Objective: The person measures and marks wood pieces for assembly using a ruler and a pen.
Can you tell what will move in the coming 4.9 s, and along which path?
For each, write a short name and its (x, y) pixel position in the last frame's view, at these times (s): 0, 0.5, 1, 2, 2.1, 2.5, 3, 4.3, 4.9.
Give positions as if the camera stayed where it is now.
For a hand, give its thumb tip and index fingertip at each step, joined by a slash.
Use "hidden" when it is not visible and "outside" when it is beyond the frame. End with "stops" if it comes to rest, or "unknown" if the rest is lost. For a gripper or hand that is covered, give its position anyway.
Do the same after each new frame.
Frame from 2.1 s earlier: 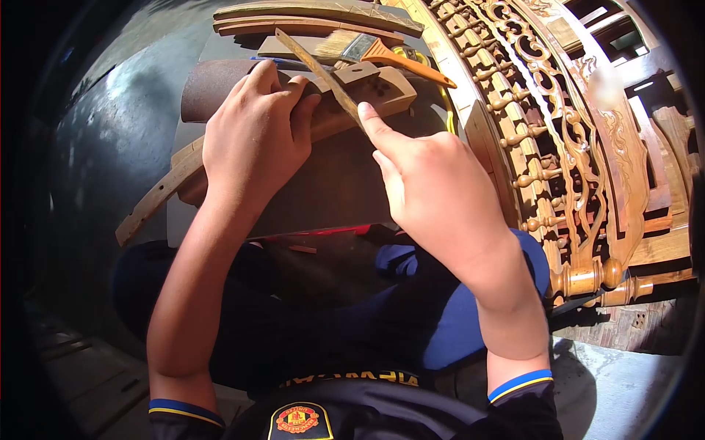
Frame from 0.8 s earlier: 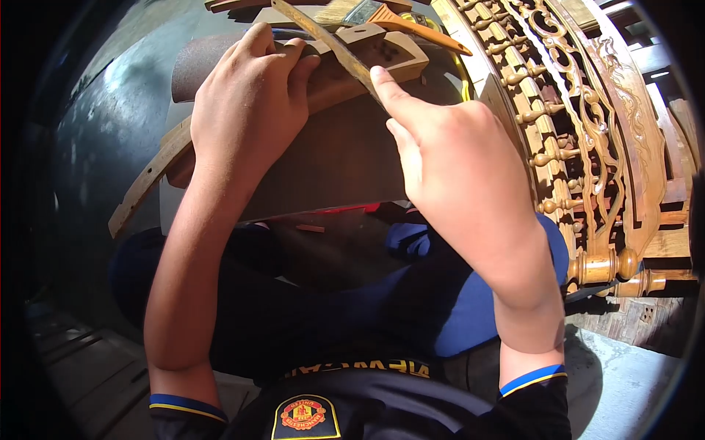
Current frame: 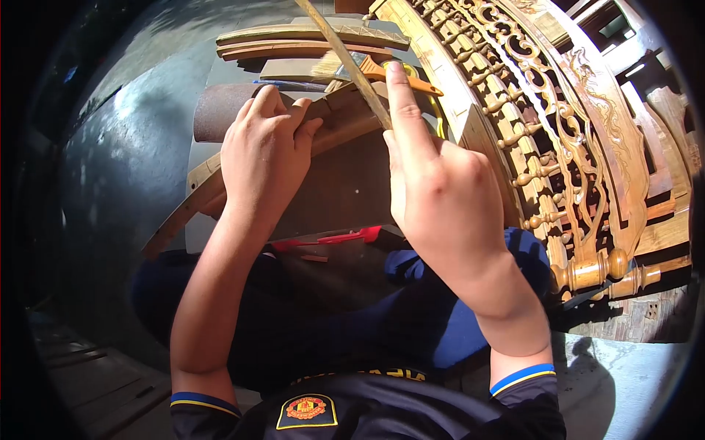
rusty hacksaw blade: (376, 106) (414, 133) (367, 107) (379, 119) stops
curved wooden slat with holes: (249, 152) (216, 152) (244, 195) (229, 166) (195, 151) (175, 150) (215, 155) (236, 140) (224, 145)
orange-handled paintbrush: (372, 70) (372, 70) (372, 70) (372, 70) (372, 70) (368, 69) (358, 66) (422, 41) (420, 41)
left hand: (315, 123)/(306, 104) (269, 131)/(265, 108) (305, 204)/(297, 159) (253, 180)/(257, 140) (219, 152)/(221, 109) (200, 121)/(202, 115) (253, 139)/(241, 113) (263, 138)/(255, 105) (253, 134)/(244, 104)
right hand: (412, 157)/(401, 72) (447, 170)/(442, 138) (409, 178)/(418, 127) (459, 130)/(464, 104) (473, 117)/(474, 108) (408, 87)/(407, 60) (437, 118)/(414, 66) (473, 97)/(464, 57) (460, 71)/(456, 58)

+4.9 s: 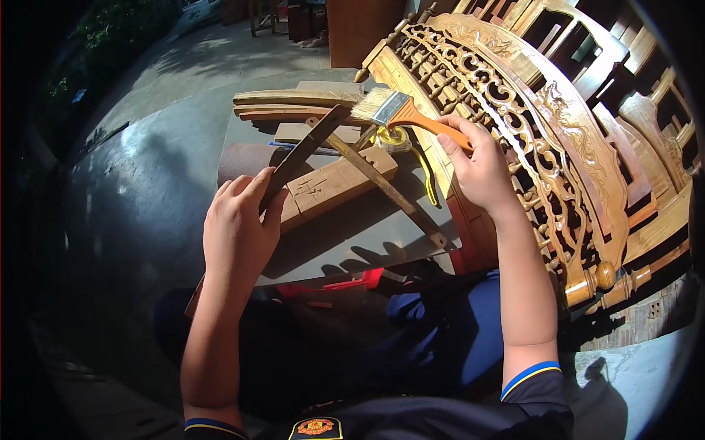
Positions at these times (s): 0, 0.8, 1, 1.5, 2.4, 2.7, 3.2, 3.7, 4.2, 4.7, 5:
curved wooden slat with holes: (256, 200) (260, 216) (244, 225) (202, 242) (248, 220) (247, 222) (256, 219) stops
orange-handled paintbrush: (408, 113) (358, 128) hidden hidden (356, 124) stops
blue ballpoint pen: (293, 147) (293, 147) (293, 147) (280, 146) (337, 179) (344, 161) stops
left hand: (279, 193)/(271, 167) (290, 220)/(282, 184) (271, 228)/(260, 198) (187, 183)/(188, 200) (271, 225)/(266, 209) stops
right hand: (440, 137)/(436, 124) (373, 138)/(361, 125) (319, 137)/(305, 137) (297, 147)/(303, 140) (296, 187)/(311, 178) (297, 181)/(321, 182) (297, 180)/(319, 185) (294, 182)/(319, 184) (302, 177)/(323, 183) stops

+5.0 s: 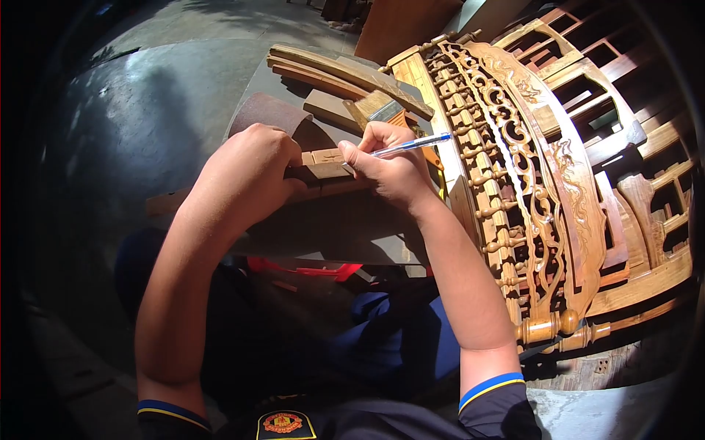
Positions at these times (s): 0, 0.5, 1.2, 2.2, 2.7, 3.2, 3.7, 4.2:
right hand: (337, 148)/(358, 161) (344, 149)/(363, 163) (346, 148)/(365, 162) (344, 150)/(364, 162) (345, 149)/(365, 163) (354, 146)/(371, 162) (354, 147)/(374, 162) (357, 145)/(379, 160)

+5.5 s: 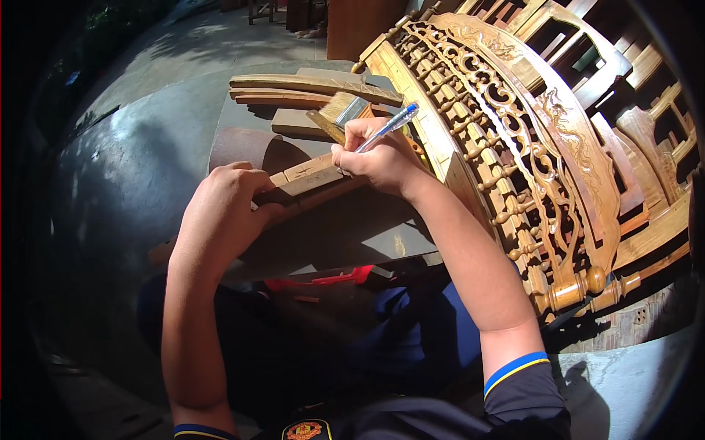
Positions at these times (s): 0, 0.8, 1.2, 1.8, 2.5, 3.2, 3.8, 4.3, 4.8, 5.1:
rusty hacksaw blade: (327, 126) (327, 126) (327, 126) (327, 126) (379, 159) (433, 170) (364, 219) (364, 223) (372, 227) (358, 203)
curved wooden slat with holes: (256, 205) (256, 204) (258, 203) (258, 193) (258, 193) (252, 190) (263, 189) (254, 193) (246, 196) (245, 197)
blue ballpoint pen: (378, 137) (379, 133) (381, 132) (369, 118) (343, 136) stops
left hand: (272, 211)/(268, 192) (273, 210)/(268, 191) (272, 210)/(267, 192) (272, 206)/(267, 174) (287, 202)/(279, 170) (296, 192)/(290, 171) (313, 181)/(301, 168) (310, 180)/(295, 175) stops
right hand: (330, 156)/(353, 161) (328, 152)/(354, 162) (334, 152)/(360, 161) (394, 126)/(392, 120) (380, 186)/(392, 167) (453, 187)/(437, 166) (380, 249)/(369, 193) (372, 264)/(356, 206) (374, 260)/(356, 206) (361, 239)/(349, 189)

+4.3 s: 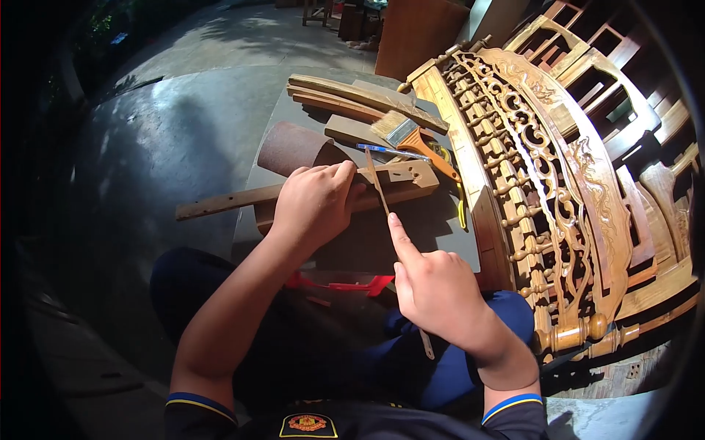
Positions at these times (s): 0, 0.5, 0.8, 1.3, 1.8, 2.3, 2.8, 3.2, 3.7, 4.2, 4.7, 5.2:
rusty hacksaw blade: (397, 236) (398, 243) (390, 219) (397, 231) (407, 240) (400, 228) (397, 237) (405, 238) (400, 231) (408, 243) (401, 234) (400, 234)
right hand: (402, 273)/(397, 219) (405, 270)/(398, 218) (396, 249)/(393, 202) (400, 255)/(396, 207) (411, 256)/(401, 214) (399, 242)/(395, 202) (400, 251)/(396, 212) (410, 250)/(398, 211) (406, 245)/(394, 208) (415, 259)/(404, 222) (403, 241)/(393, 206) (403, 242)/(394, 206)

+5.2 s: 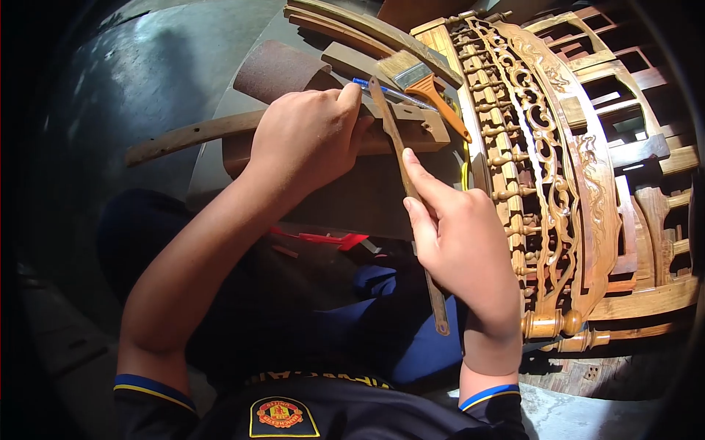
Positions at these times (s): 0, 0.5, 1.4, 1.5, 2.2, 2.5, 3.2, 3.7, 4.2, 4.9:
rusty hacksaw blade: (411, 191) (395, 161) (401, 167) (412, 194) (406, 176) (403, 166) (416, 202) (400, 192) (409, 201) (429, 177)
curved wooden slat with holes: (273, 119) (279, 118) (278, 118) (276, 119) (282, 119) (284, 118) (287, 116) (294, 120) (276, 121) (271, 120)
left hand: (357, 122)/(341, 108) (359, 122)/(342, 108) (361, 121)/(345, 107) (359, 119)/(344, 105) (360, 118)/(346, 106) (361, 118)/(345, 106) (364, 119)/(349, 105) (364, 151)/(352, 106) (370, 149)/(347, 107) (374, 143)/(339, 104)
right hand: (410, 201)/(405, 155) (397, 175)/(393, 130) (404, 179)/(398, 137) (412, 196)/(404, 153) (408, 186)/(400, 144) (402, 176)/(396, 134) (416, 200)/(409, 158) (411, 242)/(410, 169) (424, 295)/(433, 245) (460, 266)/(463, 219)

